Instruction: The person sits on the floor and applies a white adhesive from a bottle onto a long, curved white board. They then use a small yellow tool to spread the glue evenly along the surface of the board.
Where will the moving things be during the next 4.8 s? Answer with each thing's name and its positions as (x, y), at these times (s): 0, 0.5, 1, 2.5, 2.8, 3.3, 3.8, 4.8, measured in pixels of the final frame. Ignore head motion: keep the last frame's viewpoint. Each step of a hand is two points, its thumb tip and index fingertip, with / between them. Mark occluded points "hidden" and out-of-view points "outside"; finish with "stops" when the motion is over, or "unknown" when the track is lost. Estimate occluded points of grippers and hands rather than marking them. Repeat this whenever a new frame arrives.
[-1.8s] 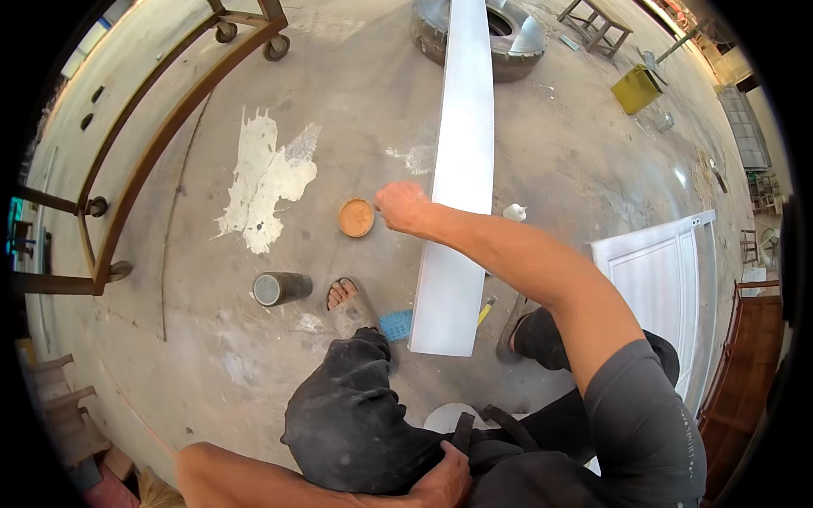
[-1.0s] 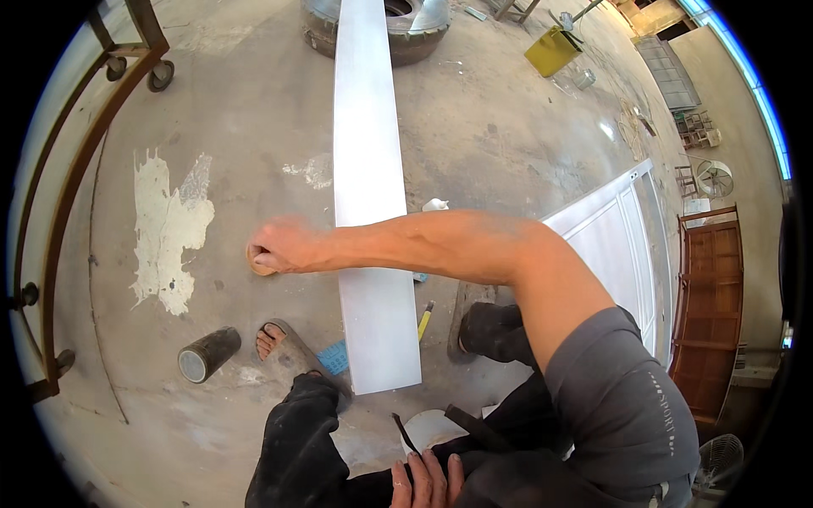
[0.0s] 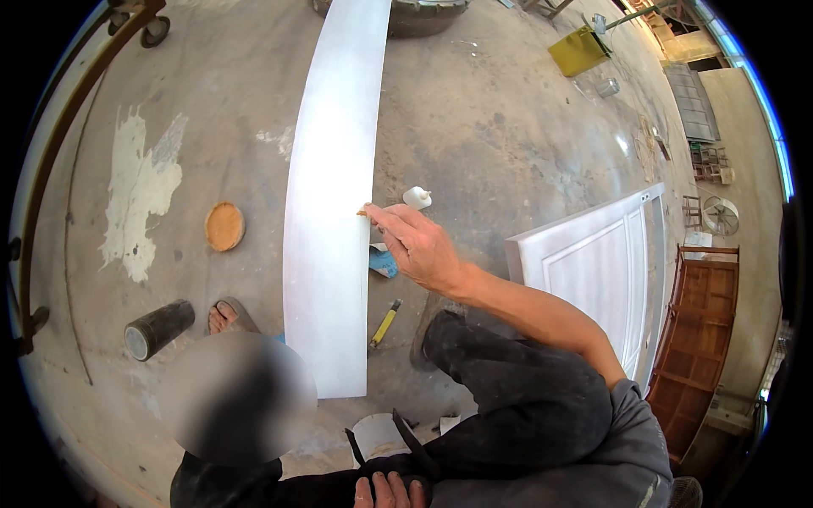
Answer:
right hand: (386, 233)/(370, 207) (402, 240)/(367, 206) (399, 247)/(367, 207) (406, 292)/(362, 267) (405, 299)/(361, 275) (405, 292)/(361, 266) (404, 289)/(366, 264) (407, 327)/(358, 323)

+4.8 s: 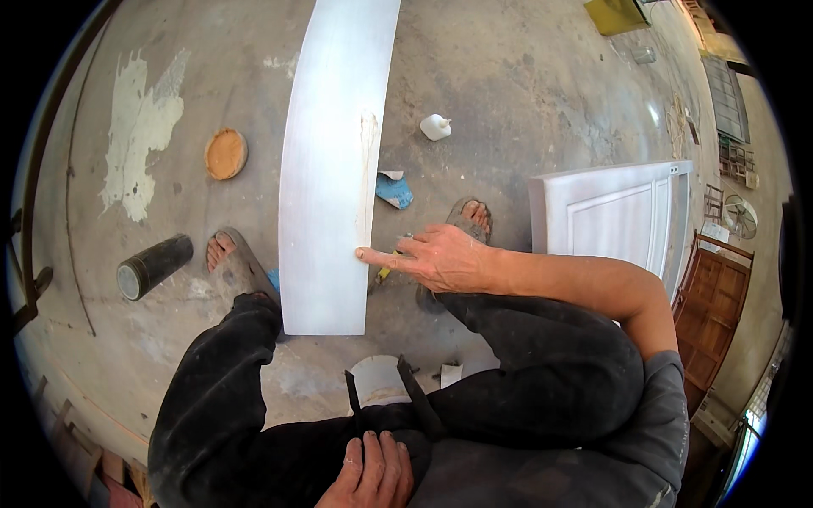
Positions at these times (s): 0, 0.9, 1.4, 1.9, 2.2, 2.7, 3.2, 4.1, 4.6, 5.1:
left hand: (393, 494)/(400, 448) (389, 493)/(401, 450) (392, 473)/(394, 451) (393, 473)/(394, 451) (393, 473)/(393, 451) (387, 491)/(401, 451) (395, 489)/(389, 441) (358, 473)/(350, 437) (374, 478)/(368, 442) (379, 482)/(376, 447)
right hand: (415, 263)/(360, 255) (418, 149)/(376, 103) (413, 256)/(361, 226) (418, 262)/(365, 266) (416, 267)/(362, 277) (418, 204)/(372, 176) (258, 132)/(254, 132) (233, 127)/(236, 125) (348, 68)/(353, 68) (357, 105)/(339, 72)

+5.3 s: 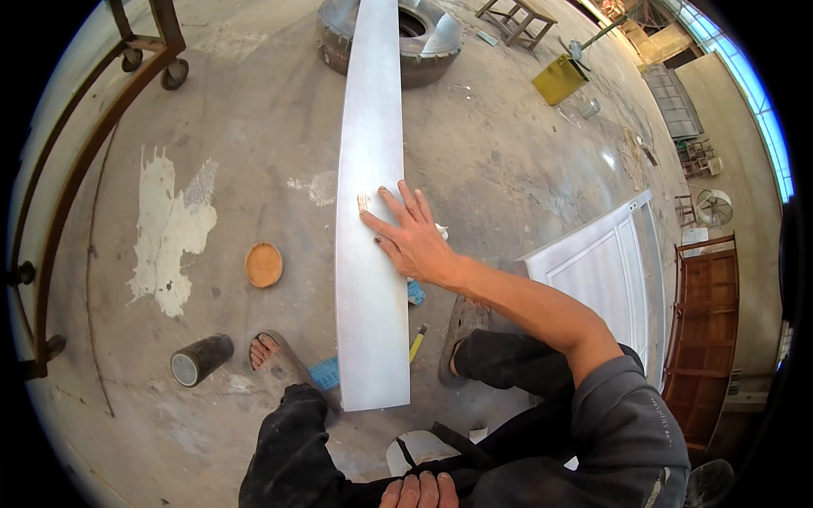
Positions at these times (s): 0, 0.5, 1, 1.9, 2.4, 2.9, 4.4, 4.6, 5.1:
left hand: (447, 506)/(444, 475) outside/(447, 478) outside/(447, 481) outside/(451, 484) outside/(455, 488) outside/(436, 497) outside/(424, 502) outside/(421, 505) outside
right hand: (383, 239)/(368, 215) (382, 261)/(365, 235) (383, 270)/(363, 245) (384, 301)/(363, 278) (384, 313)/(362, 287) (389, 335)/(365, 314) (274, 268)/(275, 264) (287, 261)/(285, 257) (408, 358)/(409, 354)

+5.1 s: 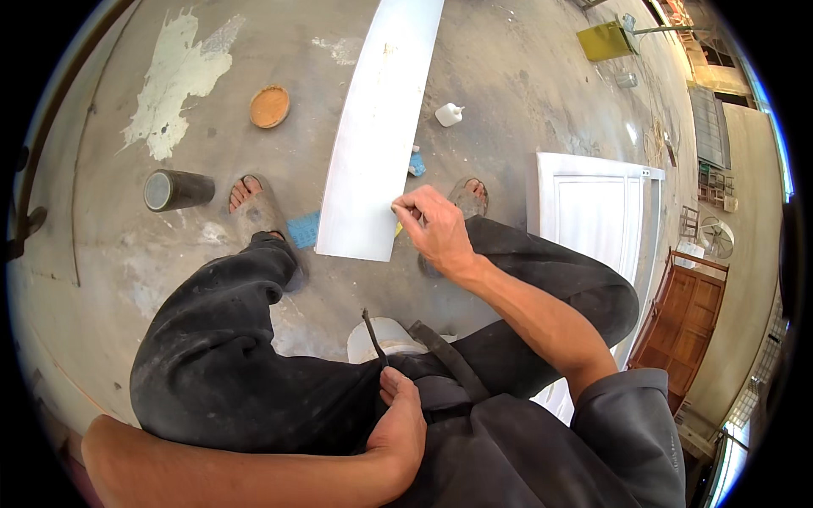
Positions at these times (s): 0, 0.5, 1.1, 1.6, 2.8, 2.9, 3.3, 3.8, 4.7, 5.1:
right hand: (400, 213)/(402, 208) (398, 268)/(387, 255) (396, 282)/(375, 254) (392, 279)/(372, 249) (357, 291)/(340, 252) (359, 288)/(344, 248) (347, 284)/(342, 236) (375, 275)/(377, 228) (379, 274)/(376, 228) (373, 261)/(371, 213)

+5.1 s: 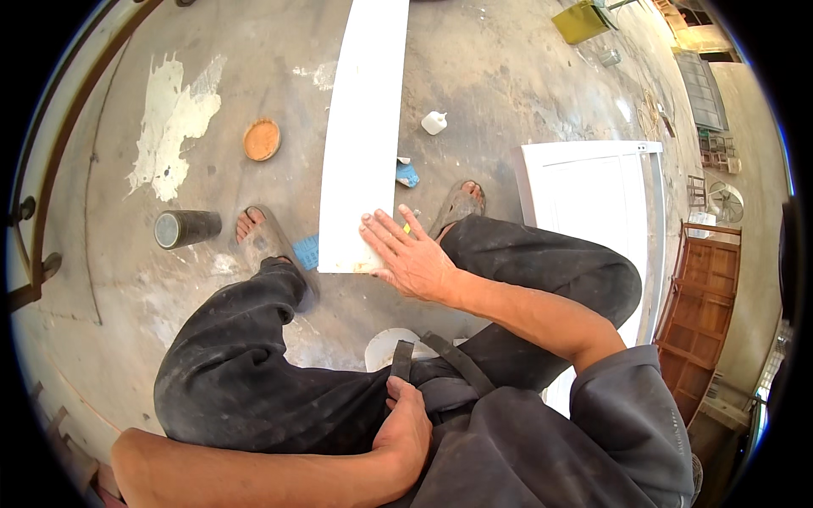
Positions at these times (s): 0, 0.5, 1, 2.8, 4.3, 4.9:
right hand: (374, 274)/(365, 229) (390, 217)/(386, 170) (364, 203)/(374, 154) (395, 291)/(373, 246) (387, 228)/(377, 181) (414, 290)/(385, 267)

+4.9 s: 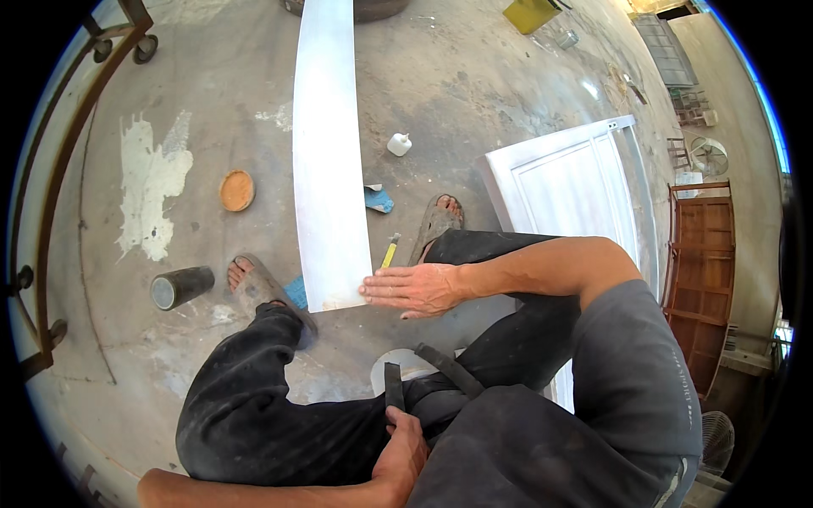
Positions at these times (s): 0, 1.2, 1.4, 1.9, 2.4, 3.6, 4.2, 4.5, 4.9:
small white glue bottle: (399, 145) (382, 151) (378, 158) (371, 157) (371, 156) (374, 160) (381, 180) (383, 190) (388, 201)
left hand: (399, 451)/(399, 429) (423, 424)/(415, 393) (423, 428)/(409, 398) (429, 430)/(416, 397) (430, 429)/(415, 394) (431, 429)/(414, 395) (433, 426)/(415, 394) (430, 423)/(418, 388) (431, 431)/(416, 396)
right hand: (398, 314)/(364, 299) (386, 160)/(381, 150) (382, 166)/(372, 157) (375, 161)/(366, 154) (373, 158)/(366, 154) (376, 163)/(371, 164) (382, 187)/(375, 181) (385, 197)/(376, 190) (390, 209)/(380, 202)

